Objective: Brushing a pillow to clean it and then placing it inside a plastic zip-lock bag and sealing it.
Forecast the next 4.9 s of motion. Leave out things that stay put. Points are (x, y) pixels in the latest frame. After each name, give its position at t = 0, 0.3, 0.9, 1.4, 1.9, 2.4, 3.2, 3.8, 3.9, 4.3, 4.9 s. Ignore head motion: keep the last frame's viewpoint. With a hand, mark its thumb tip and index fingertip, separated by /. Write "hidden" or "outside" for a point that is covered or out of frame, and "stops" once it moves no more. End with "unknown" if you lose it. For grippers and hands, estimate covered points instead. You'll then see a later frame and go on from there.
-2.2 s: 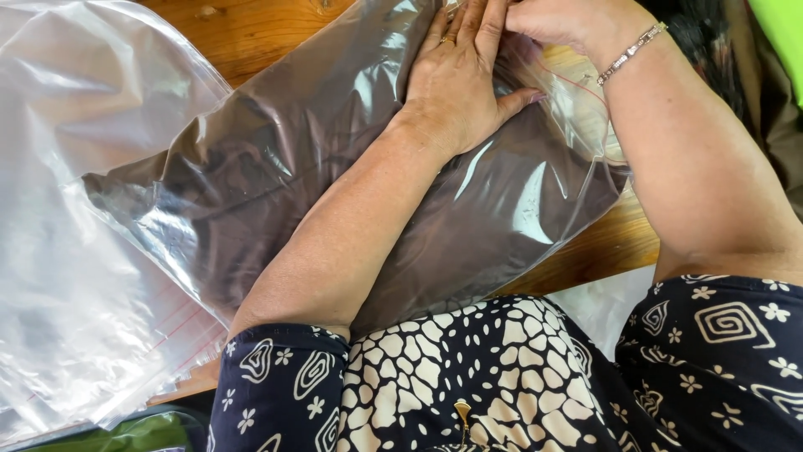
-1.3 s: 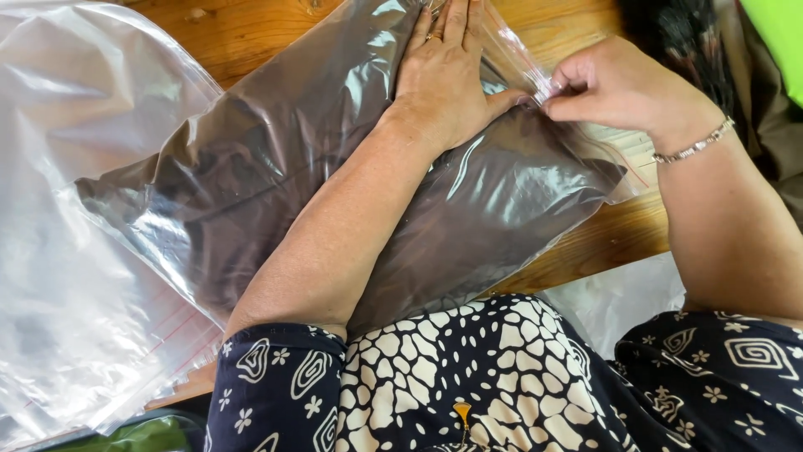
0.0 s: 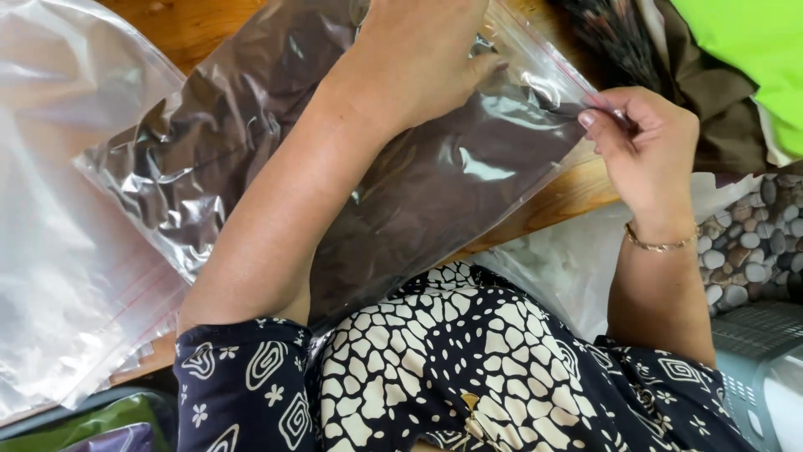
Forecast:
brown pillow in a clear zip-lock bag: (345, 138) (367, 156) (425, 151) (302, 240) (267, 211) (246, 200) (243, 217) (242, 210) (241, 210) (241, 214) (254, 206)
right hand: (587, 113)/(588, 103) (599, 120)/(596, 115) (655, 101)/(656, 103) (497, 163)/(497, 161) (513, 154)/(508, 168) (498, 168)/(504, 163) (491, 191)/(493, 171) (487, 198)/(494, 180) (491, 195)/(495, 184) (478, 214)/(461, 191) (489, 192)/(494, 172)

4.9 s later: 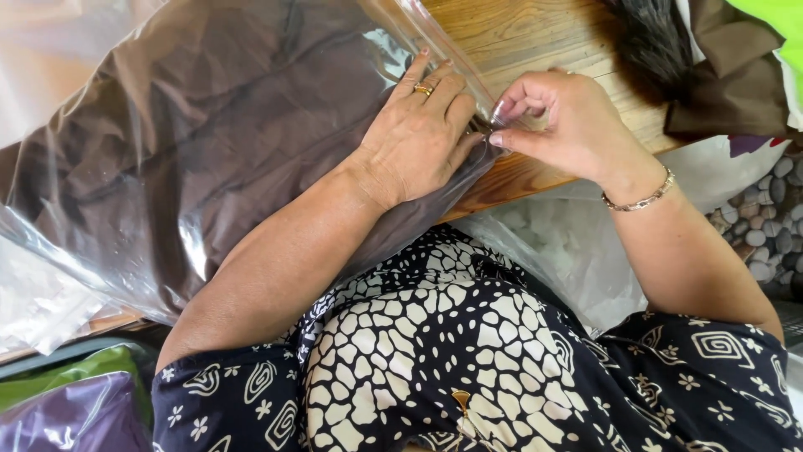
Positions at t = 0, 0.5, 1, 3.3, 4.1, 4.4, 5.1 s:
brown pillow in a clear zip-lock bag: (245, 144) (231, 152) (235, 154) (268, 110) (262, 83) stops
left hand: (483, 133)/(463, 116) (477, 129)/(463, 110) (485, 140)/(464, 127) outside outside outside outside
right hand: (493, 143)/(500, 120) (478, 146)/(479, 119) (503, 123)/(508, 86) outside outside outside outside

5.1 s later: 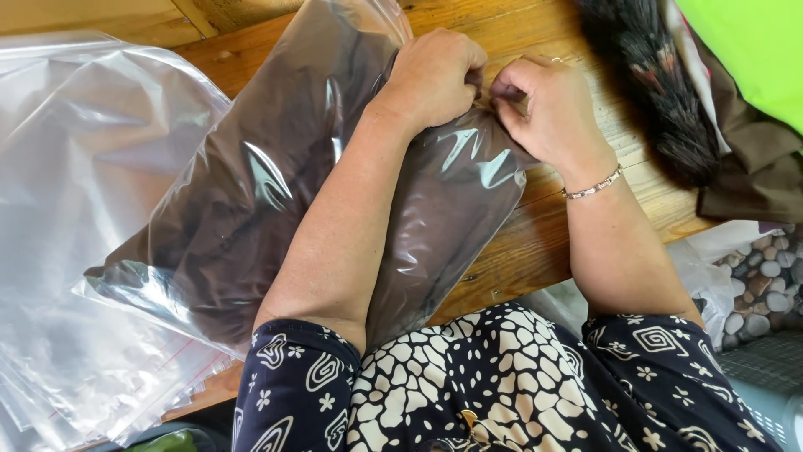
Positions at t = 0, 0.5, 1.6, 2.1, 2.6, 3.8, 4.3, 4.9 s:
left hand: (454, 91)/(464, 95) (462, 89)/(473, 92) (484, 88)/(475, 83) (477, 81)/(465, 85) (481, 81)/(473, 84) (508, 96)/(480, 98) (511, 102)/(491, 103) (498, 108)/(485, 106)
right hand: (503, 104)/(497, 98) (502, 98)/(498, 97) (542, 104)/(546, 108) (545, 99)/(554, 110) (551, 95)/(558, 104) (568, 96)/(577, 88) (560, 105)/(568, 70) (542, 106)/(546, 73)

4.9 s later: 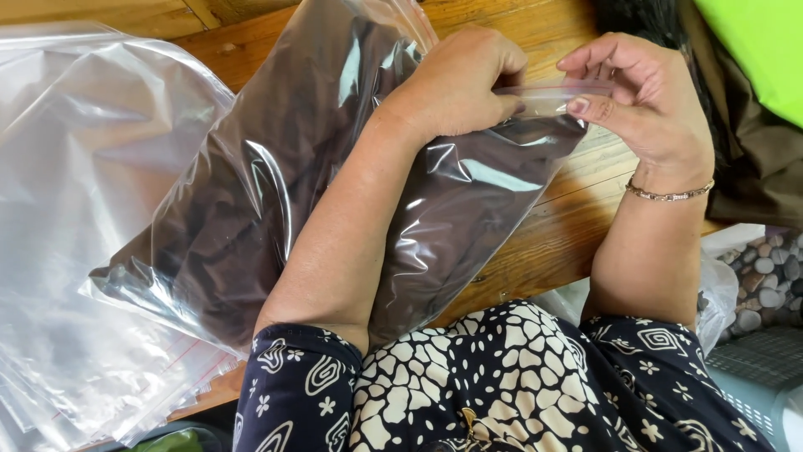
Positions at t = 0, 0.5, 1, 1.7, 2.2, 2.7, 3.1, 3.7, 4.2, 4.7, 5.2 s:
left hand: (516, 109)/(503, 106) (535, 114)/(506, 107) (512, 108)/(500, 113) (507, 108)/(496, 114) (507, 107)/(496, 113) (511, 109)/(498, 113) (501, 102)/(510, 113) (490, 95)/(492, 102) (478, 85)/(487, 99) (489, 91)/(486, 98) (487, 80)/(480, 85)
right hand: (563, 109)/(568, 74) (547, 108)/(561, 101) (547, 107)/(557, 106) (543, 106)/(552, 103) (533, 107)/(542, 107) (539, 108)/(549, 117) (529, 104)/(538, 111) (535, 110)/(543, 99) (537, 104)/(540, 103) (526, 101)/(532, 111) (570, 129)/(577, 136)

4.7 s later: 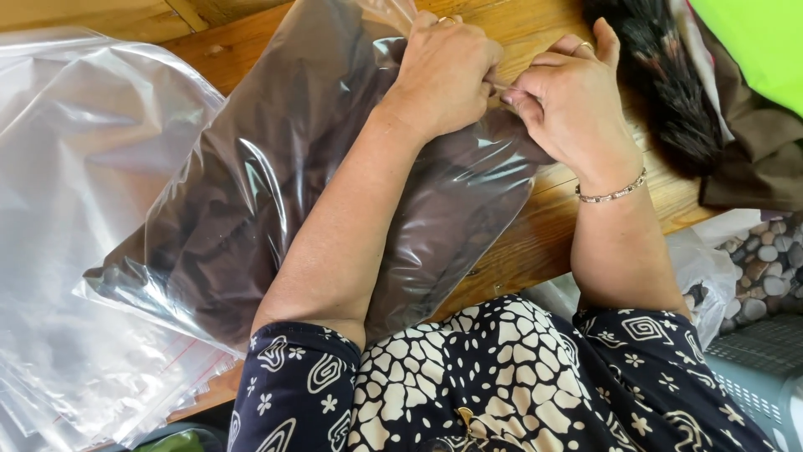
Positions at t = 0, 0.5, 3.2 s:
brown pillow in a clear zip-lock bag: (329, 176) (324, 178) (449, 180)
dark feather duster: (659, 69) (659, 69) (699, 181)
left hand: (474, 85)/(471, 92) (471, 73)/(464, 79) (520, 201)/(522, 112)
right hand: (511, 94)/(518, 103) (556, 119)/(564, 127) (706, 212)/(753, 166)

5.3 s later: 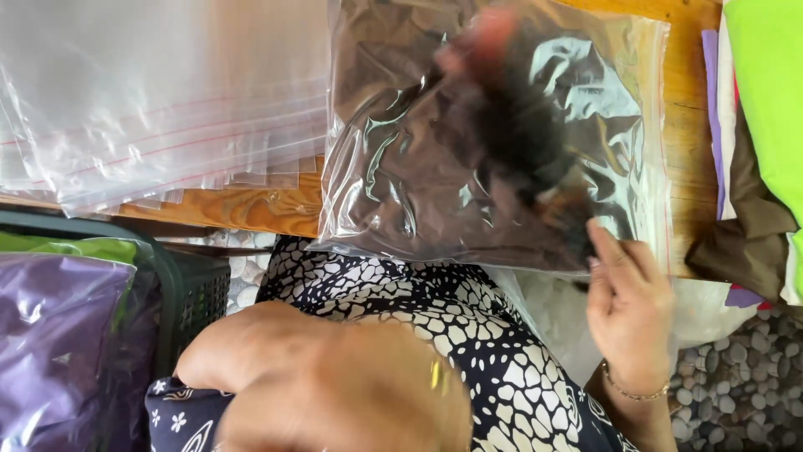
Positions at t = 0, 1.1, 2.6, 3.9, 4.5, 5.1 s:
brown pillow in a clear zip-lock bag: (489, 132) (512, 149) (499, 144) (632, 59) (523, 69) (508, 138)
dark feather duster: (521, 126) (387, 209) (684, 91) (693, 209) outside (730, 145)
left hand: outside (465, 272)/(483, 214) (488, 125)/(471, 46) (773, 93)/outside (518, 127)/(495, 49) (528, 174)/(519, 94)
right hand: (626, 248)/(627, 219) (510, 248)/(489, 226) (698, 235)/(697, 180) (707, 262)/(716, 236) (792, 330)/outside (729, 236)/(729, 202)

